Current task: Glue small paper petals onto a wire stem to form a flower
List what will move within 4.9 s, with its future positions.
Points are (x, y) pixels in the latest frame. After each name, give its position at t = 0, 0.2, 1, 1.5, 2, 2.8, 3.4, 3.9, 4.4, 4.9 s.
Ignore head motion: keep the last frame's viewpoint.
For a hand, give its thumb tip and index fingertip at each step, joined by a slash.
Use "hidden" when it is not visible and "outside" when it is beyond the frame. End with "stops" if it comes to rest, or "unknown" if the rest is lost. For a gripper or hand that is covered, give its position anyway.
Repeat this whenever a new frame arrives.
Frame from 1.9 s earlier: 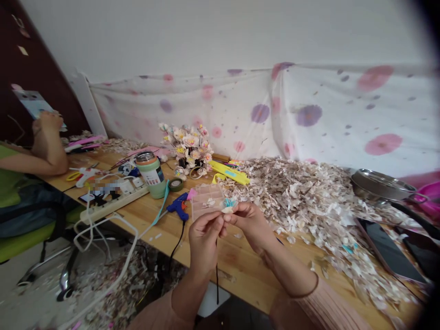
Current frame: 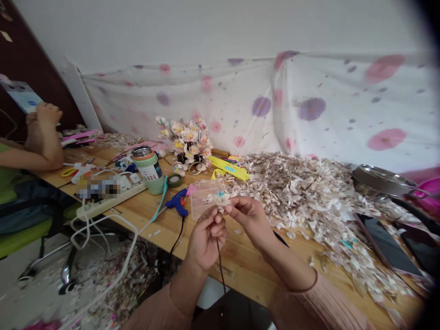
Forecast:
paper flower with teal center on wire stem: (221, 201) (222, 201) (211, 195) (213, 197) (217, 200) (229, 201) (231, 202) (212, 209) (209, 208) (239, 220)
left hand: (219, 212)/(215, 214) (220, 212)/(215, 213) (212, 204)/(212, 207) (218, 205)/(216, 204) (225, 209)/(219, 204) (233, 210)/(231, 207) (232, 210)/(231, 207) (213, 213)/(213, 213) (216, 216)/(216, 216) (243, 232)/(240, 227)
right hand: (225, 208)/(224, 208) (227, 205)/(227, 207) (238, 198)/(237, 194) (233, 205)/(231, 205) (235, 205)/(232, 207) (235, 206)/(235, 203) (237, 204)/(235, 203) (227, 214)/(237, 204) (223, 246)/(226, 240) (243, 276)/(243, 281)

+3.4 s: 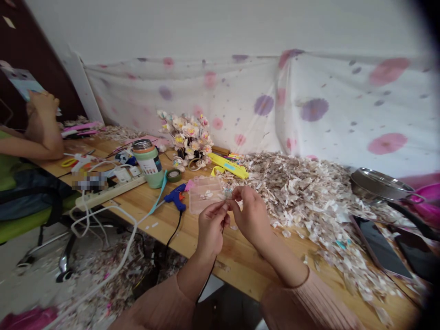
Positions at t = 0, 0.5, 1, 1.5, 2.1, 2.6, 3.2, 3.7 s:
paper flower with teal center on wire stem: (228, 197) (209, 203) (207, 201) (235, 216) (244, 237) (240, 248) (226, 230) (214, 220)
left hand: (230, 205)/(228, 203) (210, 207)/(210, 207) (213, 210)/(213, 210) (239, 227)/(236, 222) (252, 247)/(247, 247) (243, 252)/(242, 252) (223, 243)/(221, 240) (218, 251)/(218, 248)
right hand: (234, 199)/(233, 198) (224, 209)/(234, 199) (218, 240)/(221, 234) (236, 269)/(237, 275) (250, 271)/(247, 274) (239, 280)/(239, 283) (220, 285)/(219, 291) (215, 262)/(216, 264)

